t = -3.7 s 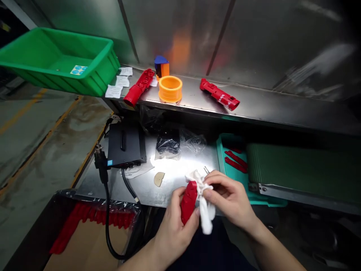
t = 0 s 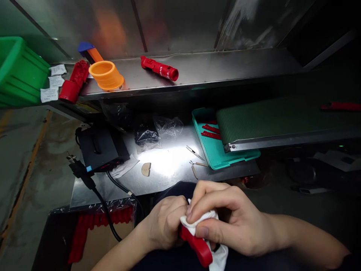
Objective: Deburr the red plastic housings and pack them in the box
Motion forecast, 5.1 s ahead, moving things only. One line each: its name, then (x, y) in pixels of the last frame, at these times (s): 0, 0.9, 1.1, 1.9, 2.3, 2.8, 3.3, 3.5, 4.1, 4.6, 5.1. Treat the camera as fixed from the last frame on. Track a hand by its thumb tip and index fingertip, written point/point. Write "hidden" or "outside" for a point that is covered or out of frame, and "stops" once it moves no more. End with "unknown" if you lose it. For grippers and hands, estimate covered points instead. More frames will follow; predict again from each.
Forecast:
red plastic housing: (195, 242) (201, 235) (196, 226) (183, 200) (154, 195) (124, 191) (139, 170) (144, 174) (132, 217) (103, 219) (104, 204)
white wiping cloth: (209, 235) (214, 227) (211, 233) (189, 209) (187, 182) (178, 172) stops
right hand: (195, 233)/(188, 226) (197, 213)/(196, 213) (195, 218)/(190, 215) (190, 188)/(181, 188) (172, 165)/(171, 170) (154, 163)/(156, 161) (190, 153)/(193, 150) (190, 154)/(192, 151) (154, 170)/(155, 167) (148, 152)/(149, 148) (145, 155)/(146, 150)

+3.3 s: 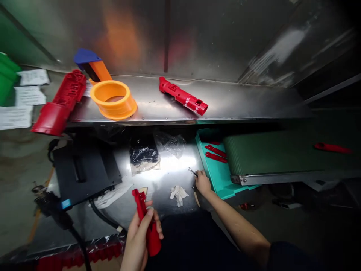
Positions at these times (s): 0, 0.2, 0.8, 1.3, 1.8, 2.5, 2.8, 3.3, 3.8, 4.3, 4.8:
red plastic housing: (147, 222) (154, 231) outside outside outside (99, 253) (95, 248) (106, 240) (189, 227) (217, 231) (196, 261)
small black plastic insert: hidden hidden hidden hidden hidden (145, 171) (147, 177) (146, 192) (201, 216) (252, 252) outside
left hand: (156, 209)/(152, 203) (163, 216)/(158, 208) outside/(138, 269) outside/(99, 270) (83, 264)/(95, 248) (97, 240)/(104, 231) (94, 236)/(103, 227) (112, 228)/(113, 218) (208, 221)/(189, 212) (220, 229)/(212, 212) outside/(193, 228)
right hand: (194, 177)/(196, 173) (193, 178)/(195, 174) (153, 200)/(154, 195) (145, 173)/(147, 168) (142, 177)/(143, 171) (142, 176)/(144, 172) (144, 180)/(146, 176) (143, 192)/(146, 196) (207, 215)/(200, 215) (250, 246)/(254, 251) outside

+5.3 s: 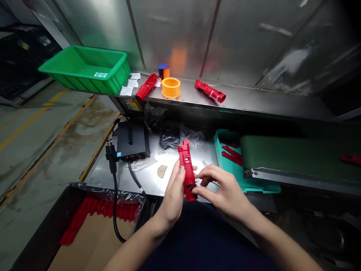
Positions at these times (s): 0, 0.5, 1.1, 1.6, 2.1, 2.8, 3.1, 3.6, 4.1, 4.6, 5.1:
red plastic housing: (188, 170) (187, 161) (195, 161) (188, 174) (194, 178) (189, 177) (186, 179) (180, 183) (161, 168) (179, 171) (198, 175)
small black plastic insert: (192, 189) (202, 178) (206, 179) (192, 187) (197, 193) (193, 191) (190, 194) (176, 187) (164, 182) hidden hidden
small metal nippers: hidden hidden hidden (218, 178) (237, 171) (226, 177) (220, 183) (199, 180) (190, 174) (210, 168) (210, 168)
slim utility knife: (205, 164) (205, 164) (205, 164) (205, 164) (205, 164) (205, 164) (205, 164) (205, 164) (205, 164) (207, 168) (274, 171)
left hand: (182, 166)/(190, 159) (193, 170)/(188, 156) (208, 174)/(198, 156) (188, 162)/(188, 163) (191, 163)/(197, 167) (188, 162)/(193, 171) (186, 165)/(189, 174) (181, 168)/(184, 177) (158, 159)/(164, 161) (188, 161)/(188, 158) (194, 156)/(210, 163)
right hand: (192, 188)/(196, 181) (201, 178)/(201, 172) (208, 173)/(204, 164) (207, 182)/(209, 179) (222, 193)/(208, 184) (208, 188)/(205, 186) (203, 192)/(200, 187) (198, 196)/(193, 189) (192, 184)/(194, 180) (208, 170)/(210, 168) (252, 159)/(258, 164)

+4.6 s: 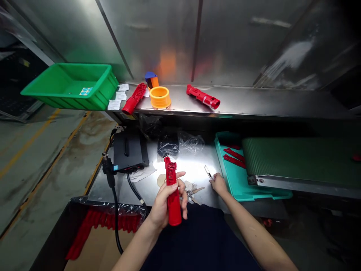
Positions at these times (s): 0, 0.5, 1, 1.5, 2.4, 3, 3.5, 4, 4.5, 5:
red plastic housing: (173, 192) (192, 199) (230, 221) (226, 224) (223, 221) (221, 221) (224, 223) (222, 220) (218, 220) (215, 216)
slim utility knife: (209, 174) (279, 191) (334, 257) (327, 262) (326, 263) (318, 262) (323, 267) (320, 265) (314, 264) outside
left hand: (181, 182)/(183, 174) (187, 176)/(205, 182) (220, 184)/(249, 196) (220, 189)/(243, 196) (217, 186)/(241, 192) (213, 183)/(248, 200) (214, 185)/(246, 231) (214, 185)/(247, 201) (208, 184)/(244, 202) (203, 197)/(225, 203)
right hand: (210, 176)/(212, 174) (253, 177)/(260, 182) (258, 226)/(260, 218) (255, 230)/(253, 224) (253, 229)/(248, 227) (253, 229)/(252, 228) (258, 235)/(255, 231) (256, 228)/(251, 231) (255, 226)/(250, 228) outside/(238, 249)

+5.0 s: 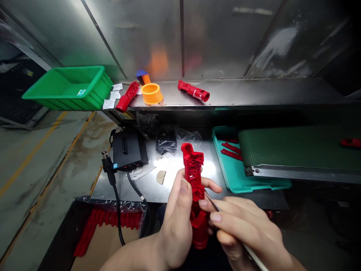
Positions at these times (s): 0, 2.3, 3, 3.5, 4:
red plastic housing: (196, 196) (150, 218) (149, 218) (148, 220) (148, 208)
slim utility knife: (237, 236) (243, 240) (247, 239) (246, 243) (247, 243)
left hand: (184, 179)/(207, 185) (145, 247)/(170, 191) (149, 249)/(172, 191) (145, 251)/(167, 191) (141, 228)/(169, 185)
right hand: (220, 242)/(210, 219) (201, 218)/(205, 228) (202, 215)/(205, 224) (199, 219)/(202, 229) (205, 218)/(205, 226)

